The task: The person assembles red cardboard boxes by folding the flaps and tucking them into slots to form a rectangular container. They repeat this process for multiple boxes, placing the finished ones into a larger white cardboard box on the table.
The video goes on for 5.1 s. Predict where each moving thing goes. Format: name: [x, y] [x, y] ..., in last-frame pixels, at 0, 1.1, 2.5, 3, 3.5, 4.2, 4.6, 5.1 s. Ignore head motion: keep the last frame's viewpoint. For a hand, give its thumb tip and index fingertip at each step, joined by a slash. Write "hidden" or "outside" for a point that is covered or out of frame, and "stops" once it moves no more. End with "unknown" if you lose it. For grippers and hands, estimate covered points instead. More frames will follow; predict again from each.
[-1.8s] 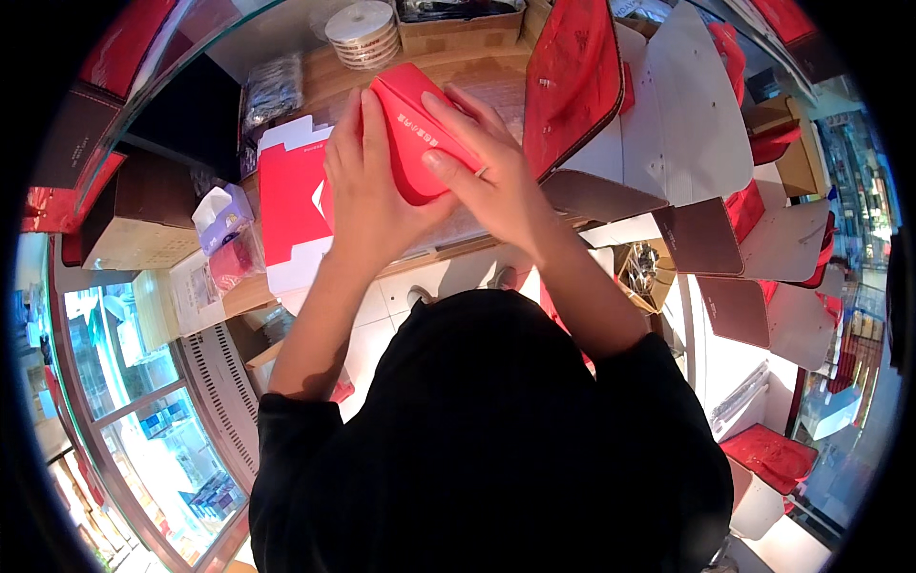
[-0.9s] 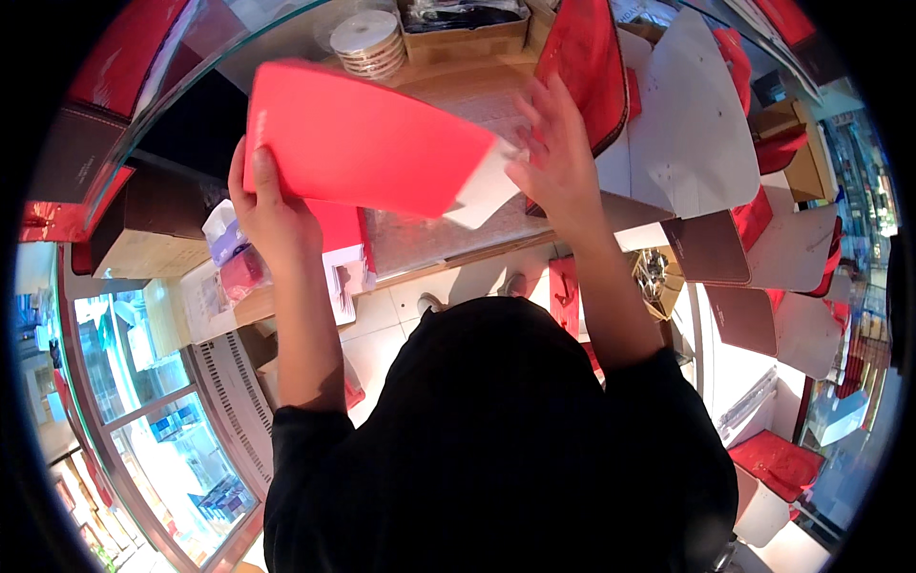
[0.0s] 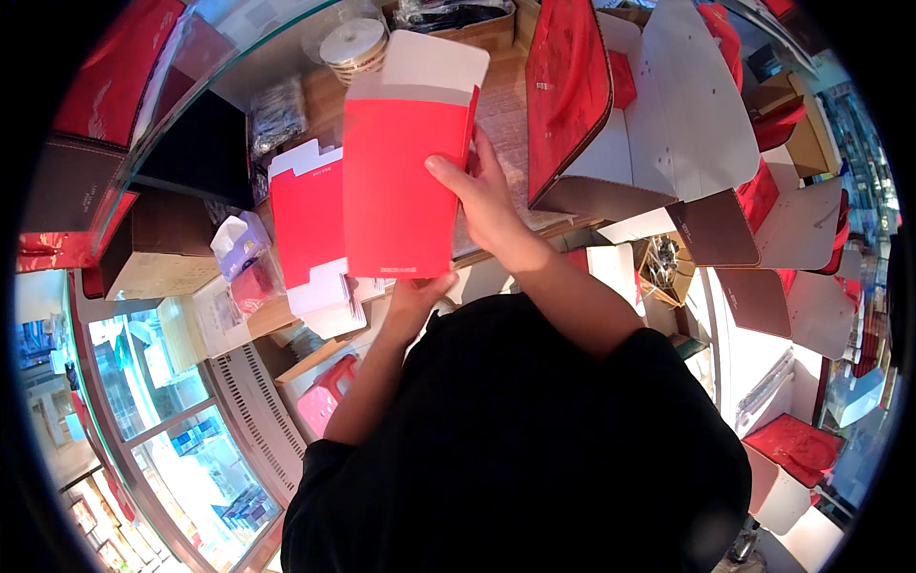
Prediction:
red cardboard gift box: [405, 179] [423, 237] [410, 258] [405, 233] [414, 226] [438, 225] [444, 239] [439, 222]
left hand: [451, 273]/[438, 246] [381, 248]/[337, 177] [366, 273]/[367, 187] [377, 270]/[365, 190] [374, 239]/[341, 163] [394, 208]/[332, 145] [395, 196]/[380, 171] [399, 173]/[385, 138]
right hand: [433, 162]/[464, 117] [460, 232]/[466, 109] [526, 219]/[521, 219] [497, 170]/[474, 143] [472, 249]/[448, 164] [483, 194]/[482, 127] [477, 176]/[476, 149] [464, 170]/[451, 131]

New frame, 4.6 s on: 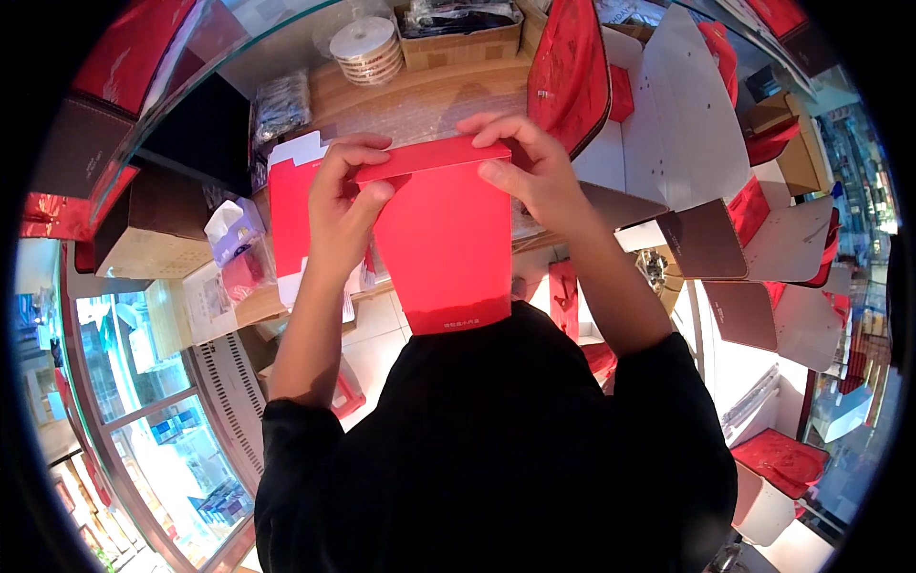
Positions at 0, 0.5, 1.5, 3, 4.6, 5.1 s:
red cardboard gift box: [441, 229] [436, 215] [420, 167] [429, 164] [418, 143] [435, 189]
left hand: [397, 183]/[383, 159] [401, 164]/[390, 131] [450, 229]/[405, 120] [440, 230]/[409, 122] [445, 206]/[391, 118] [418, 186]/[405, 135]
right hand: [477, 170]/[478, 145] [465, 165]/[454, 128] [456, 134]/[459, 85] [458, 113]/[460, 65] [443, 161]/[453, 94] [457, 191]/[449, 135]

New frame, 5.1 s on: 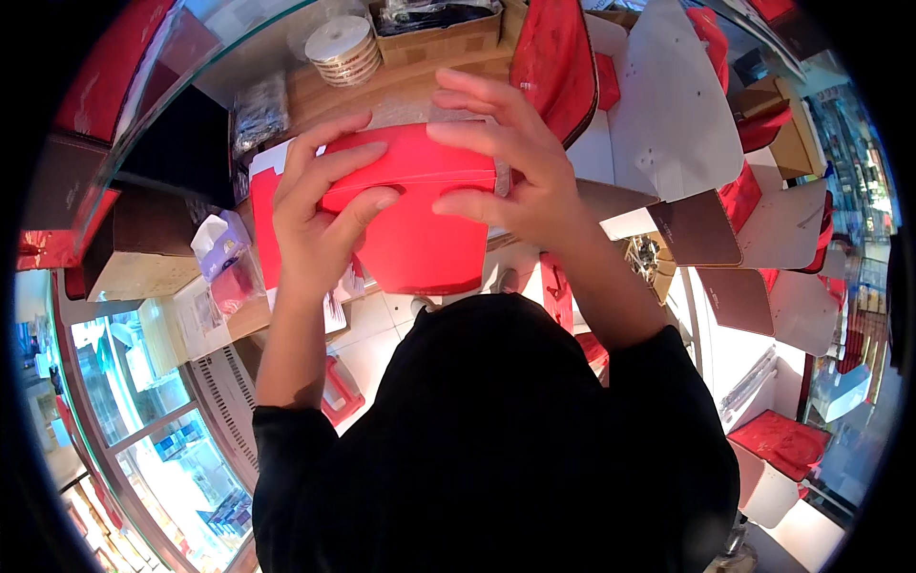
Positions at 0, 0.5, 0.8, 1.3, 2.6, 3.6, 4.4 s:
red cardboard gift box: [415, 201] [418, 199] [386, 178] [434, 123] [641, 64] [579, 137] [573, 116]
large white-lined carton with red lid flaps: [604, 115] [604, 115] [604, 115] [604, 115] [597, 128] [593, 118] [581, 105]
left hand: [398, 197]/[381, 145] [401, 210]/[372, 155] [395, 251]/[309, 160] [359, 269]/[310, 147] [558, 108]/[585, 79] [524, 100]/[546, 76] [524, 107]/[547, 86]
right hand: [438, 201]/[426, 144] [442, 209]/[430, 166] [495, 251]/[530, 102] [516, 239]/[516, 107] [628, 55]/[630, 48] [564, 134]/[562, 125] [552, 131]/[541, 91]

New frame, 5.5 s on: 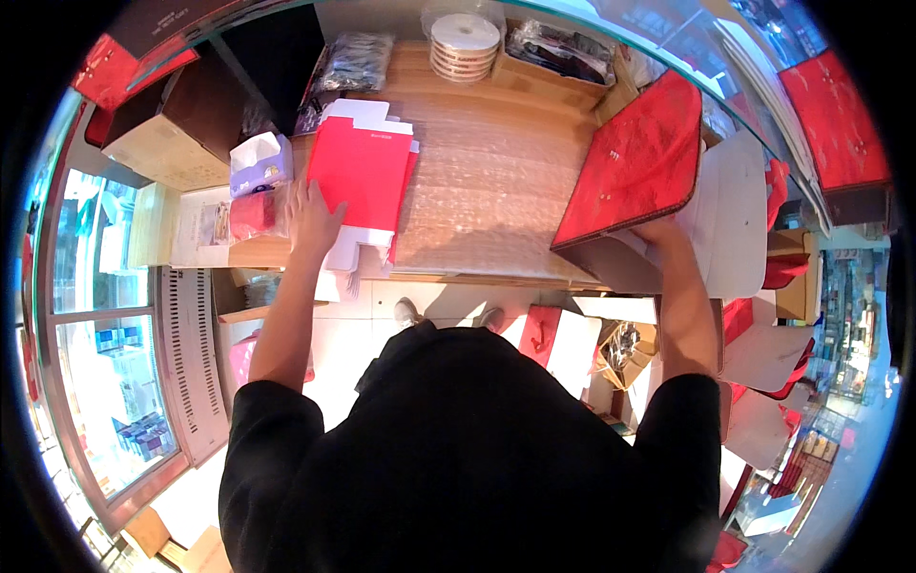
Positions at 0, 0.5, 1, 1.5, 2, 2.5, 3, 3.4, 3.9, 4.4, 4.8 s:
red cardboard gift box: [358, 175] [352, 179] [369, 176] [391, 178] [390, 171] [432, 184] [452, 200] [466, 200] [449, 189] [445, 189] [468, 207]
left hand: [340, 205]/[313, 180] [336, 221]/[313, 195] [171, 283]/[187, 282] [146, 311]/[169, 304] [367, 191]/[353, 145] [404, 178]/[392, 154] [449, 235]/[443, 228] [468, 253]/[469, 231] [472, 272]/[469, 244] [432, 213]/[417, 197] [433, 214]/[417, 197]
right hand: [614, 207]/[624, 184] [420, 230]/[431, 218] [411, 203]/[414, 203] [435, 206]/[434, 205] [462, 215]/[469, 209] [508, 227]/[517, 206] [492, 209]/[488, 170] [462, 227]/[467, 191] [437, 218]/[444, 181] [480, 206]/[496, 190] [504, 215]/[520, 201]

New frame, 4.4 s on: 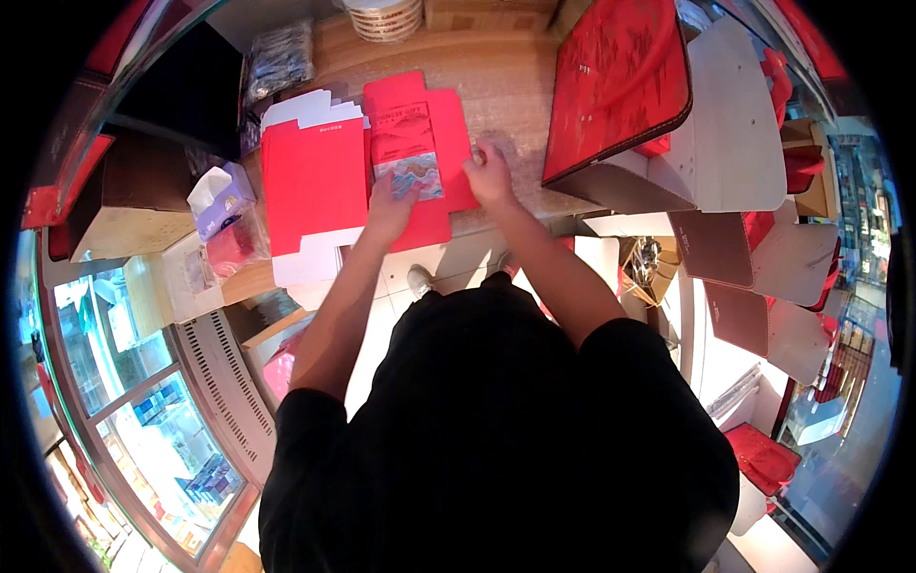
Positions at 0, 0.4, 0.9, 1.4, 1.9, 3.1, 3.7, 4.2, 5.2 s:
red cardboard gift box: [417, 155] [446, 166] [440, 174] [459, 175] [449, 169] [451, 160] [450, 155] [430, 180] [442, 187]
left hand: [412, 183]/[392, 169] [414, 182]/[393, 169] [415, 173]/[396, 160] [421, 171]/[407, 161] [449, 170]/[444, 157] [466, 178]/[433, 157] [461, 176]/[427, 156] [437, 137]/[402, 129] [434, 152]/[414, 148]
right hand: [461, 160]/[474, 139] [490, 163]/[504, 144] [486, 156]/[495, 147] [492, 150]/[480, 150] [448, 135]/[448, 131] [495, 209]/[495, 170] [440, 143]/[448, 119] [432, 159]/[448, 129] [425, 180]/[439, 142]

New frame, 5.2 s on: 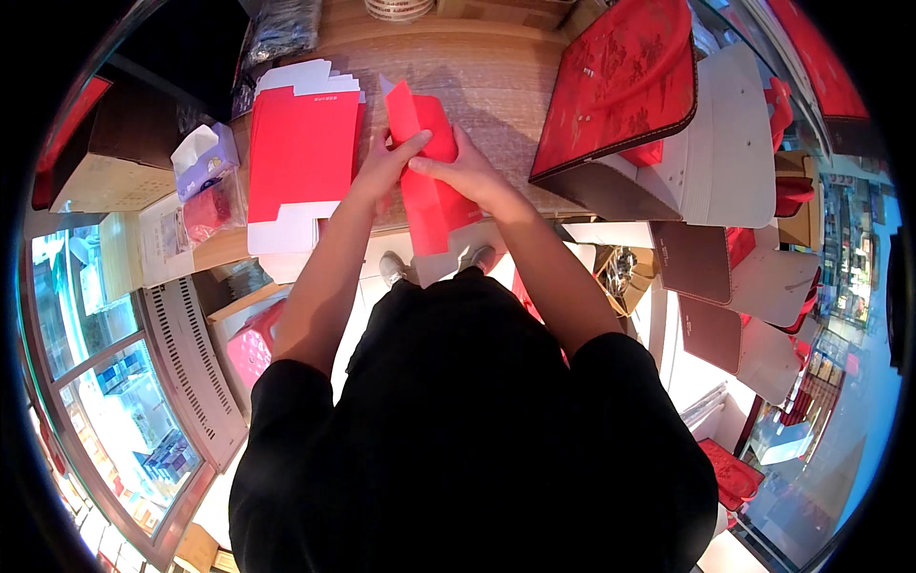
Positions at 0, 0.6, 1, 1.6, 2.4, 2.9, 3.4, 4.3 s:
red cardboard gift box: [429, 169] [425, 163] [432, 143] [454, 153] [489, 180] [487, 191] [496, 198] [482, 123]
left hand: [426, 133]/[406, 129] [407, 138]/[399, 115] [390, 146]/[338, 82] [419, 179]/[328, 71] [452, 183]/[409, 69] [452, 176]/[429, 71] [459, 191]/[429, 67] [486, 193]/[433, 48]
right hand: [414, 159]/[432, 125] [461, 150]/[458, 125] [479, 157]/[521, 70] [503, 211]/[579, 60] [514, 200]/[574, 80] [529, 208]/[566, 102] [538, 219]/[584, 109] [660, 218]/[709, 137]

